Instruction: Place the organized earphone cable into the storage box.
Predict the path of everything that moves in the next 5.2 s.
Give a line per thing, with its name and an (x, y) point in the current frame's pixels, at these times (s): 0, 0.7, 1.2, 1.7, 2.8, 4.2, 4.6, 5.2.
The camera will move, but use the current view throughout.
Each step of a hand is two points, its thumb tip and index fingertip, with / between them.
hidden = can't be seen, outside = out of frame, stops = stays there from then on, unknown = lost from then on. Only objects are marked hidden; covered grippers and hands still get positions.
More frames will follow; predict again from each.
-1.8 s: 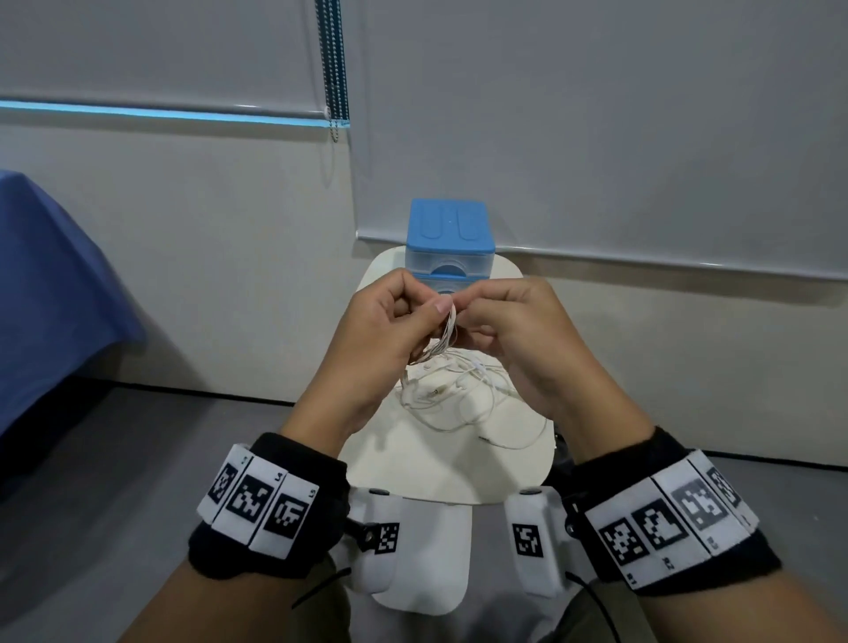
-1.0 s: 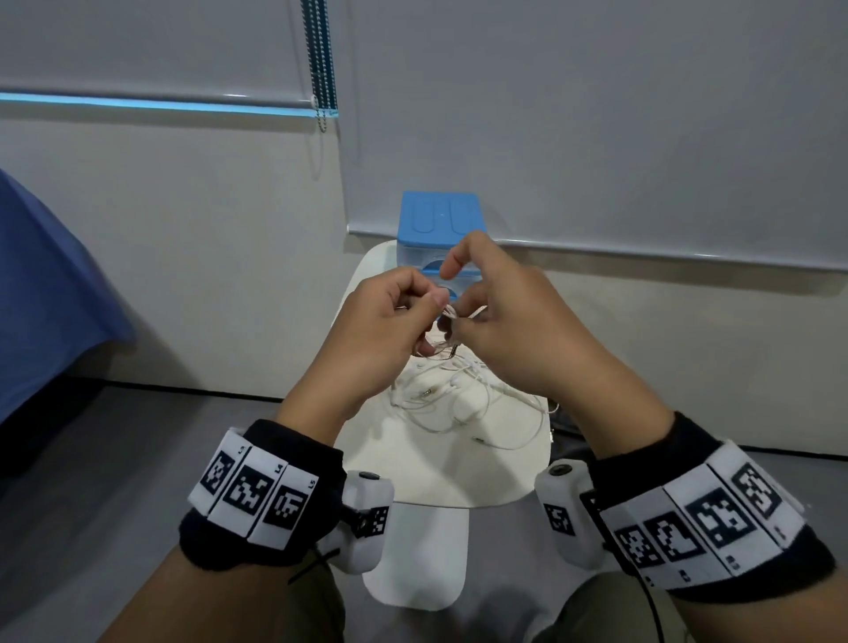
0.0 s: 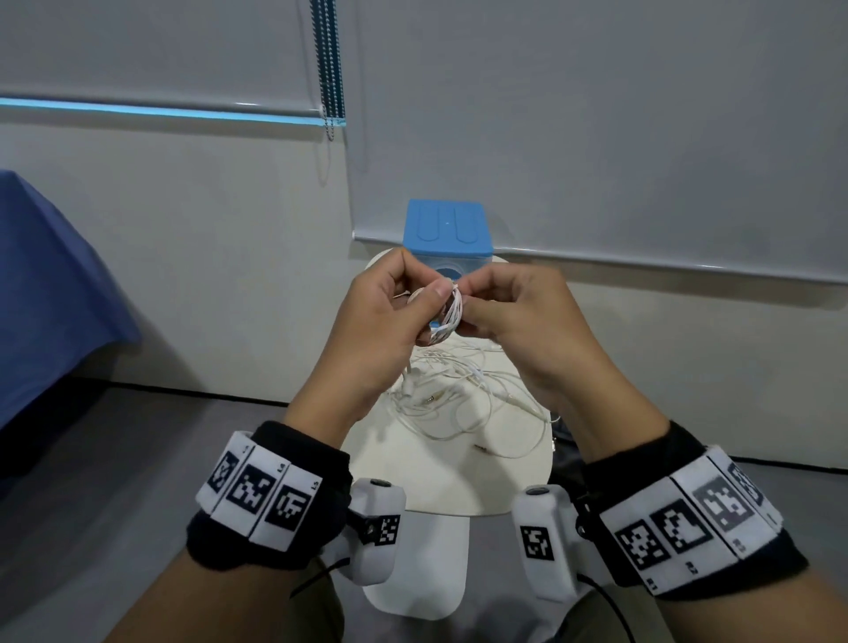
white earphones with thin cable: (447, 313) (447, 325) (445, 330) (416, 387) (380, 438) stops
white earphones with round cable: hidden hidden hidden hidden (439, 380) (459, 104) (411, 76) (392, 247)
left hand: (443, 287)/(437, 299) (453, 319)/(457, 313) (429, 306)/(432, 305) (414, 370)/(424, 366) (424, 359)/(421, 355) (469, 27)/(481, 42) outside (383, 175)/(406, 198)
right hand: (452, 304)/(451, 305) (451, 341)/(441, 337) (477, 339)/(489, 375) (432, 385)/(437, 394) (502, 396)/(504, 388) (462, 348)/(470, 308) (541, 256)/(545, 230) (559, 337)/(582, 421)

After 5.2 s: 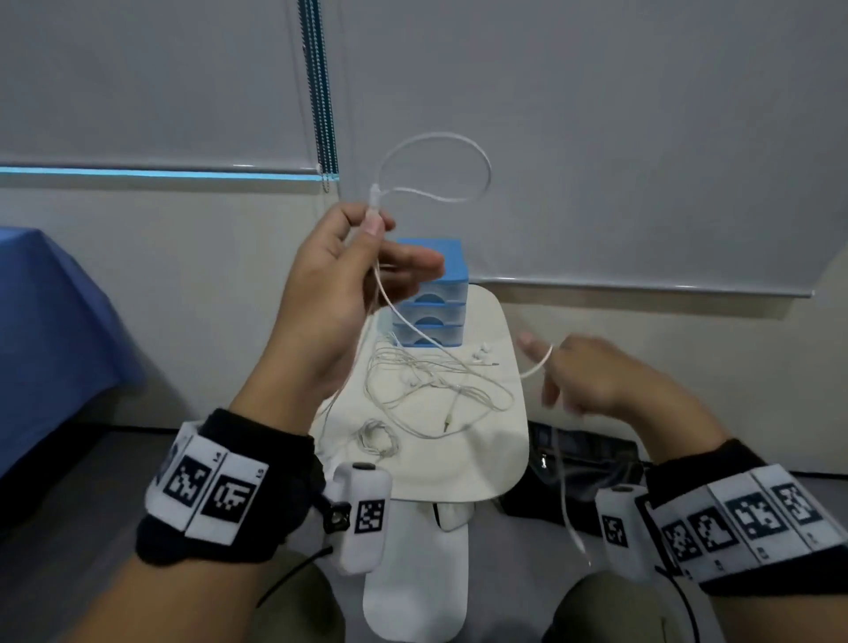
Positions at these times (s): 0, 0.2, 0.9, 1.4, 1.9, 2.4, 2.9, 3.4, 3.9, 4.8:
white earphones with round cable: (382, 272) (404, 317) (413, 364) (410, 355) (398, 360) (378, 366) (409, 361) (415, 360) (406, 339) (433, 324)
left hand: (374, 220)/(390, 235) (412, 274)/(422, 289) (414, 362)/(415, 375) (403, 349)/(423, 343) (387, 357)/(376, 391) (370, 320)/(390, 320) (399, 340)/(426, 361) (416, 337)/(441, 365) (405, 311)/(428, 315) (426, 304)/(459, 332)
right hand: (517, 338)/(543, 408) (504, 394)/(542, 462) (500, 336)/(512, 345) (468, 389)/(438, 365) (488, 333)/(492, 359) (396, 432)/(408, 458) (471, 329)/(475, 351) (430, 339)/(442, 363) (414, 408)/(427, 434) (472, 293)/(480, 316)

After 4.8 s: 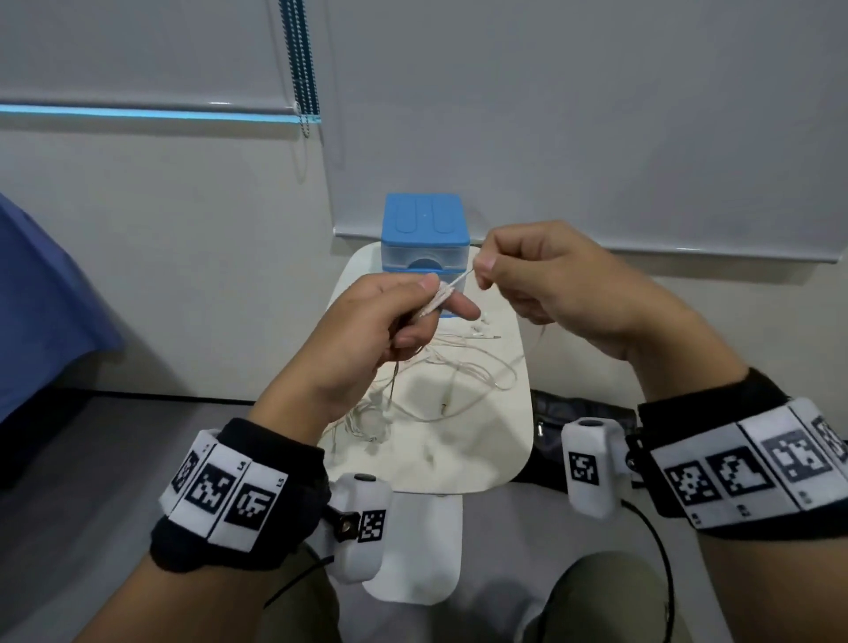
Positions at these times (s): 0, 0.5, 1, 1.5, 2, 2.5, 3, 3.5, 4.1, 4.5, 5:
white earphones with round cable: (432, 300) (413, 264) (414, 285) (418, 303) (412, 343) (421, 352) (435, 346) (427, 329) (423, 322) (431, 323) (423, 324)
left hand: (424, 276)/(463, 310) (412, 260)/(436, 257) (414, 253)/(436, 248) (409, 230)/(442, 302) (422, 282)/(422, 311) (419, 330)/(420, 331) (431, 319)/(434, 320) (422, 304)/(424, 299) (439, 297)/(442, 299) (434, 296)/(434, 303) (428, 291)/(428, 305)
right hand: (480, 261)/(489, 291) (422, 350)/(437, 377) (436, 309)/(437, 328) (442, 339)/(407, 325) (415, 318)/(434, 340) (450, 321)/(443, 319) (448, 317)/(447, 320) (433, 310)/(455, 281) (434, 327)/(450, 278) (445, 318)/(444, 290) (438, 331)/(441, 315)

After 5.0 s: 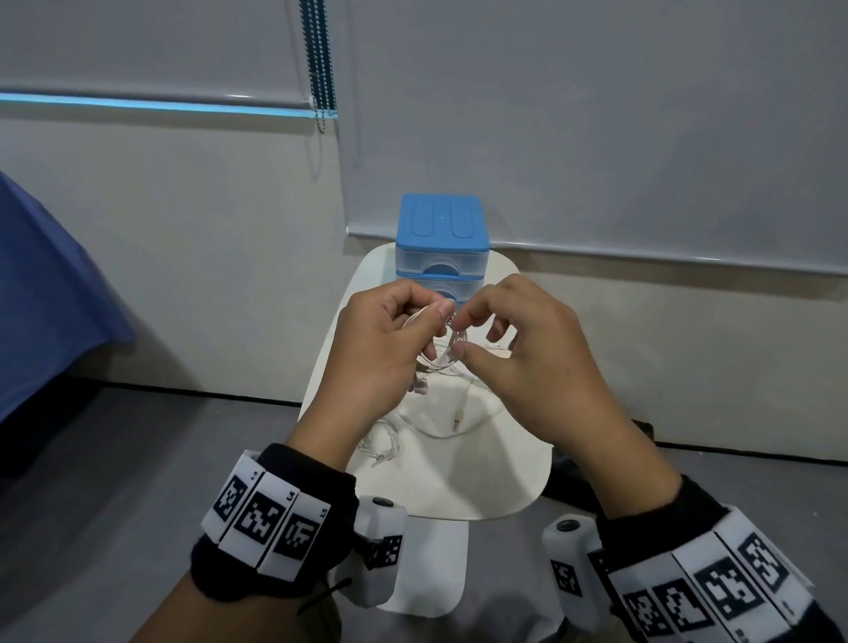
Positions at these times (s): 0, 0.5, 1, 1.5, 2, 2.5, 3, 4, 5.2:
white earphones with round cable: (439, 339) (434, 346) (435, 330) (434, 333) (444, 346) (441, 340) (442, 341) (439, 337) (470, 451)
left hand: (445, 304)/(445, 319) (445, 311)/(448, 325) (453, 342)/(461, 309) (452, 343)/(454, 322) (448, 305)/(447, 325) (442, 315)/(453, 316) (448, 316)/(458, 311) (443, 292)/(450, 306) (454, 439)/(458, 428)
right hand: (454, 348)/(459, 332) (454, 338)/(458, 349) (458, 331)/(463, 333) (479, 318)/(480, 331) (453, 336)/(454, 335) (454, 327)/(475, 299) (473, 341)/(459, 308) (465, 356)/(473, 354) (484, 452)/(497, 456)

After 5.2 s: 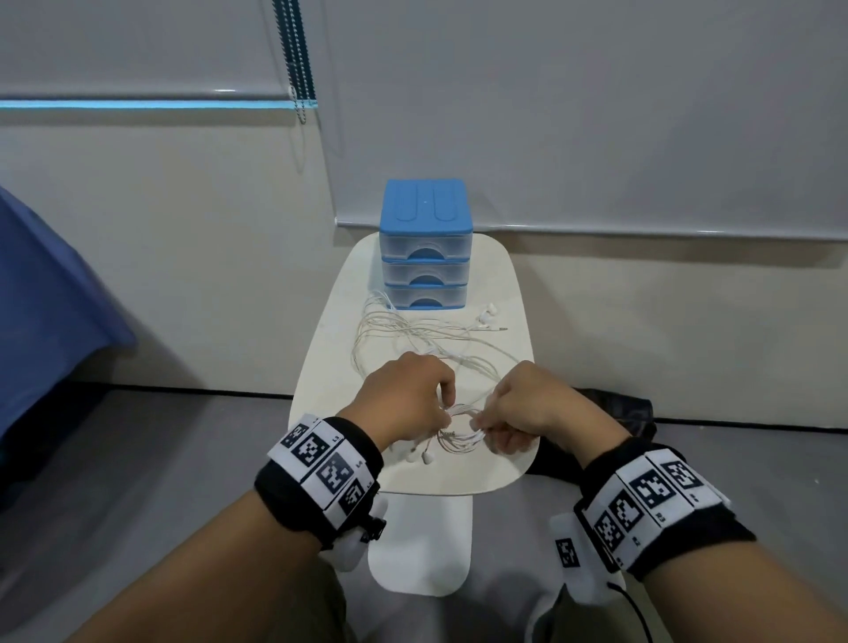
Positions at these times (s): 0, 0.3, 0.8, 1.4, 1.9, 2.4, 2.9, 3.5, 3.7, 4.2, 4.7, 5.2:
cream earphones with flat cable: (431, 351) (431, 351) (443, 336) (406, 84) (360, 15) outside outside (513, 74) (460, 102) (308, 132) (285, 171) (291, 178)
left hand: (444, 418)/(447, 408) (425, 374)/(422, 371) (404, 371)/(394, 361) (425, 220)/(412, 200) (300, 29)/(312, 48) outside outside (426, 161)/(500, 147) (406, 190)/(475, 170) (343, 212)/(402, 186) (336, 243)/(391, 219) (343, 259)/(394, 237)
right hand: (473, 430)/(487, 433) (489, 385)/(500, 391) (483, 331)/(482, 342) (447, 124)/(455, 145) (590, 174)/(588, 197) (715, 95)/(687, 105) (638, 247)/(623, 270) (482, 292)/(468, 277) (482, 294)/(469, 287) (403, 324)/(399, 302) (435, 310)/(415, 297) (397, 293)/(382, 284)

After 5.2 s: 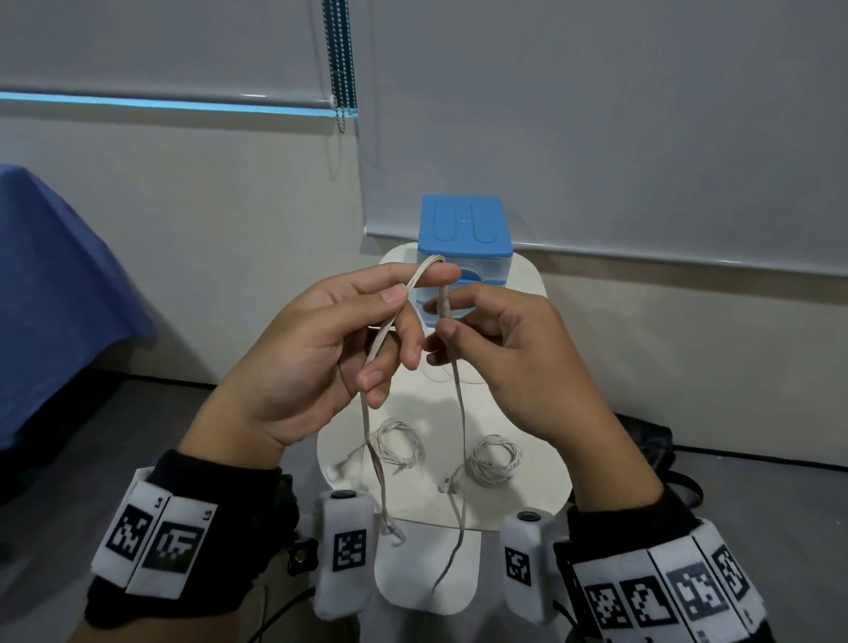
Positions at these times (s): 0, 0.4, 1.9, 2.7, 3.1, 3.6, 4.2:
cream earphones with flat cable: (429, 265) (434, 275) (380, 260) (429, 329) (445, 331) (416, 300) (457, 304)
left hand: (404, 295)/(454, 273) (404, 311)/(432, 290) (342, 194)/(402, 177) (396, 283)/(421, 265) (434, 331)/(475, 370) (408, 267)/(467, 275) (467, 291)/(497, 244)
right hand: (446, 324)/(431, 314) (481, 337)/(471, 340) (501, 412)/(498, 410) (534, 334)/(524, 343) (524, 294)/(527, 298) (454, 365)/(437, 362) (461, 330)/(441, 347)

